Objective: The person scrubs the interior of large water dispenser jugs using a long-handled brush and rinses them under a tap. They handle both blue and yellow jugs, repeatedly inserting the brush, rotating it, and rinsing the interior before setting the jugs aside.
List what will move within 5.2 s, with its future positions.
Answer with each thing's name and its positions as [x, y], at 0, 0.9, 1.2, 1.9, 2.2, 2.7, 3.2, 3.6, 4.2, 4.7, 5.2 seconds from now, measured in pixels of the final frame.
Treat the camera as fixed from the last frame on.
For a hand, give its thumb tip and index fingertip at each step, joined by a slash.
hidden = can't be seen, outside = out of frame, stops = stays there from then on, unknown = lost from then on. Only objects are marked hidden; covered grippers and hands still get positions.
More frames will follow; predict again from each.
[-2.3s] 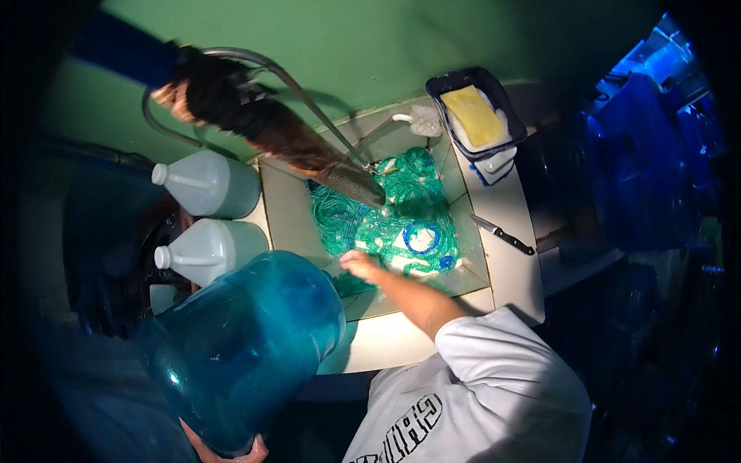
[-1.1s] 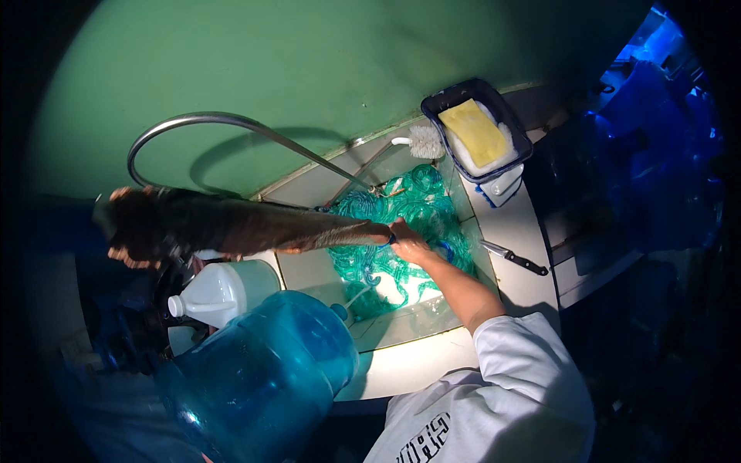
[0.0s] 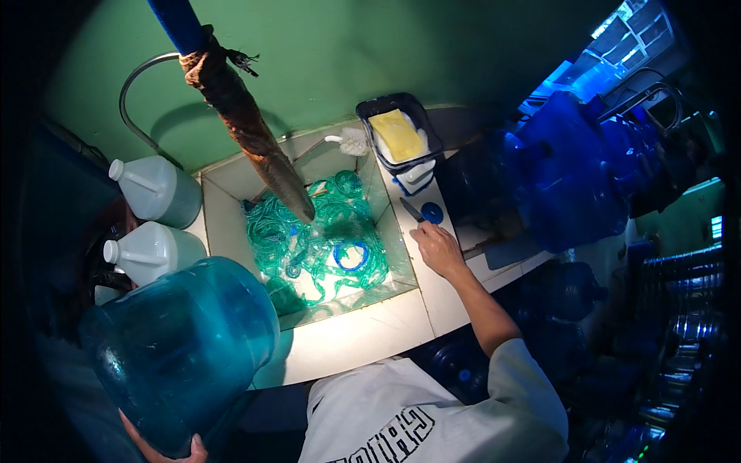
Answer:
teal water jug: [183, 350] [180, 351] [182, 349] [183, 340] [185, 336] [186, 329] [186, 329] [185, 328] [184, 330] [185, 332] [181, 343]
blue jug cap: [432, 213] [431, 212] [430, 211] [435, 210] [434, 211] [435, 213] [433, 211] [433, 214] [433, 213] [430, 214] [326, 231]
right hand: [419, 240]/[415, 236] [443, 210]/[440, 205] [436, 206]/[435, 205] [437, 207]/[439, 205] [435, 208]/[439, 207] [436, 213]/[444, 208] [435, 210]/[437, 207] [435, 214]/[445, 210] [432, 213]/[441, 209] [432, 215]/[439, 210] [317, 222]/[321, 224]

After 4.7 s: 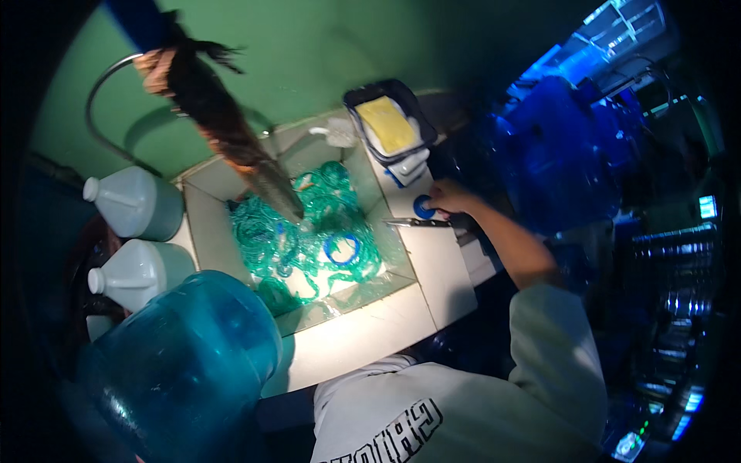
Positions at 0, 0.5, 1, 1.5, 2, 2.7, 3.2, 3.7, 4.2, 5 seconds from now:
teal water jug: [182, 365] [181, 376] [179, 383] [180, 387] [182, 384] [180, 384] [180, 385] [180, 386] [183, 388] [219, 325]
blue jug cap: [424, 206] [315, 228] [306, 229] [310, 211] [311, 211] hidden hidden [298, 230] [286, 263] [325, 239]
left hand: [214, 462]/[136, 449] outside/[139, 449] outside/[138, 448] outside/[140, 452] outside/[147, 461] outside/[146, 458] outside/[147, 458] outside/[145, 458] outside/[148, 462] [205, 451]/[160, 431]
right hand: [426, 207]/[433, 201] [304, 220]/[308, 221] [302, 228]/[305, 233] [302, 211]/[306, 201] [304, 220]/[304, 213] [306, 214]/[305, 207] [309, 215]/[307, 207] [296, 229]/[290, 226] [285, 269]/[279, 262] [330, 231]/[321, 229]

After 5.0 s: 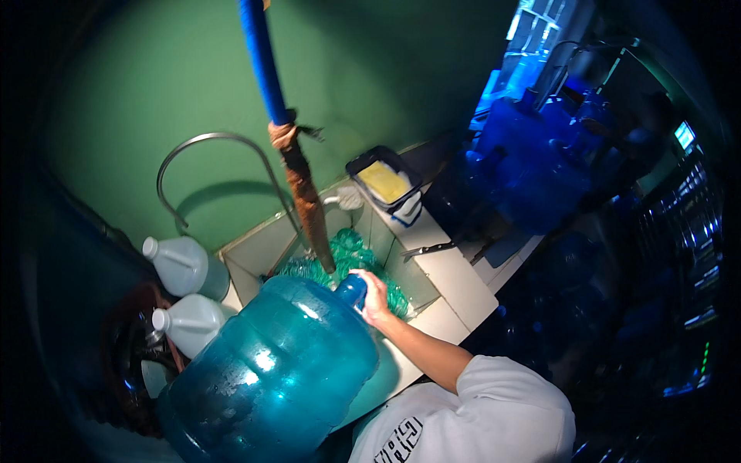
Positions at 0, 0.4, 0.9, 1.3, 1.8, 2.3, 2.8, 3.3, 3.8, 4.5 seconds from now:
teal water jug: [276, 370] [372, 298] [482, 276] [569, 217] [507, 201] stops
blue water jug: hidden hidden hidden hidden [610, 295] [587, 306] [617, 302] [530, 279] [309, 301] [333, 279]
blue jug cap with center hole: hidden hidden hidden hidden [625, 291] [610, 299] [663, 301] [619, 246] [307, 274] [328, 265]
left hand: outside [318, 403]/[256, 372] [453, 344]/[407, 290] [492, 328]/[478, 280] [467, 339]/[463, 307] [445, 336]/[441, 305] [430, 328]/[420, 302] [488, 352]/[492, 252] [343, 292]/[326, 274] [362, 291]/[350, 279]
right hand: [360, 273]/[352, 274] [504, 226]/[491, 216] [614, 250]/[611, 242] [626, 169]/[630, 161] [539, 222]/[559, 209] [595, 305]/[612, 308] [657, 303]/[669, 302] [584, 305]/[607, 242] [292, 243]/[299, 248] [391, 208]/[377, 180]

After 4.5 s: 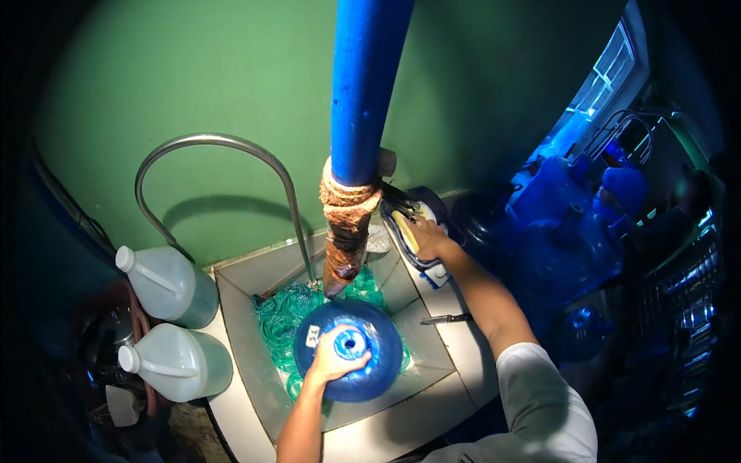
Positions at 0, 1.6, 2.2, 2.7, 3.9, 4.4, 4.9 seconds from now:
blue water jug: [348, 351] [306, 349] [280, 344] [310, 362] [348, 364] [349, 355] [331, 382]
blue jug cap with center hole: [350, 344] [306, 351] [270, 340] [310, 357] [303, 355] hidden hidden
yellow sponge: [405, 229] hidden hidden [364, 348] [414, 207] stops
blue hose with brown cloth end: [347, 231] [347, 231] [347, 231] [347, 231] [347, 231] [297, 252] [335, 265]
left hand: [373, 355]/[360, 337] [371, 378]/[357, 352] [356, 368]/[336, 342] [341, 359]/[320, 342] [303, 342]/[289, 331] [326, 325]/[316, 310] [344, 344]/[328, 319]
right hand: [418, 256]/[408, 221] [373, 338]/[368, 339] [353, 341]/[344, 344] [354, 361]/[350, 348] [367, 272]/[376, 213] [285, 324]/[292, 308] [301, 360]/[316, 341]

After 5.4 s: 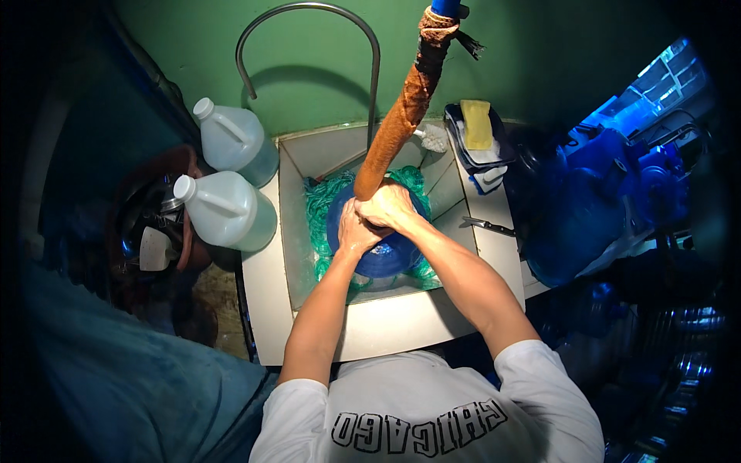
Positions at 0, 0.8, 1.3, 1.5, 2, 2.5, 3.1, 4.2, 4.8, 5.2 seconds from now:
blue water jug: [375, 234] [383, 226] [390, 233] [392, 231] [388, 235] [399, 210] [383, 227] [401, 228] [411, 219] [363, 188]
blue hose with brown cloth end: [403, 113] [426, 116] [400, 113] [420, 102] [418, 101] [457, 86] [438, 99] [369, 93] [428, 64] [428, 64]
left hand: [396, 226]/[377, 199] [408, 202]/[389, 187] [374, 204]/[360, 174] [397, 183]/[377, 144] [383, 168]/[382, 167] [399, 149]/[387, 112] [383, 159]/[381, 146] [316, 131]/[306, 121] [316, 205]/[325, 202] [273, 293]/[234, 177]
right hand: [361, 200]/[369, 197] [435, 158]/[438, 158] [371, 221]/[387, 209] [365, 218]/[391, 189] [343, 209]/[345, 189] [360, 147]/[369, 128] [336, 189]/[339, 176] [369, 203]/[380, 190] [601, 189]/[585, 177] [498, 220]/[481, 212]

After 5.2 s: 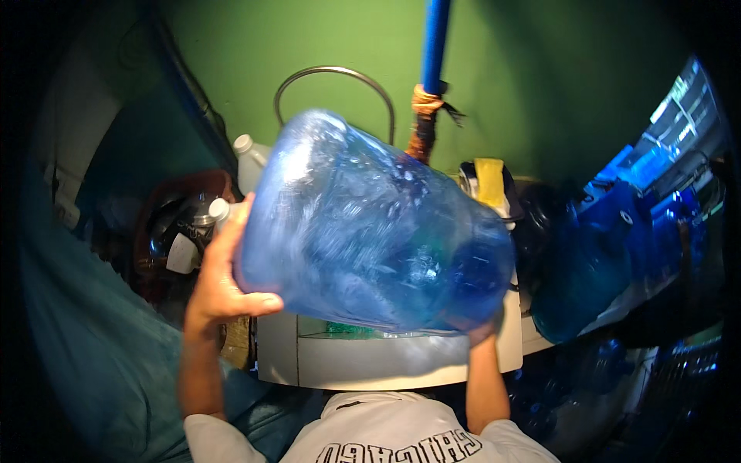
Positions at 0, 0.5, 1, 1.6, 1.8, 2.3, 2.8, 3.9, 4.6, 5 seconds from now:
blue water jug: [370, 234] [304, 200] [295, 180] [289, 219] [328, 247] [415, 280] [397, 268] [400, 272] [375, 288] [409, 279]
blue hose with brown cloth end: [424, 125] [424, 125] [424, 125] [424, 125] [424, 125] [386, 163] [402, 152] [435, 161] [414, 154] [426, 165]
left hand: [276, 305]/[260, 209] [208, 344]/[216, 113] [143, 327]/[162, 59] [241, 233]/[239, 184] [242, 234]/[245, 211] [396, 215]/[387, 196] [371, 145]/[385, 141] [429, 207]/[423, 179] [394, 182]/[386, 166] [340, 245]/[312, 224]
right hand: [501, 274]/[484, 265] [403, 257]/[384, 253] [388, 264]/[371, 262] [363, 268]/[346, 259] [416, 272]/[402, 263] [400, 257]/[417, 248] [376, 229]/[392, 220] [390, 236]/[393, 208] [385, 250]/[392, 233] [546, 272]/[540, 243]

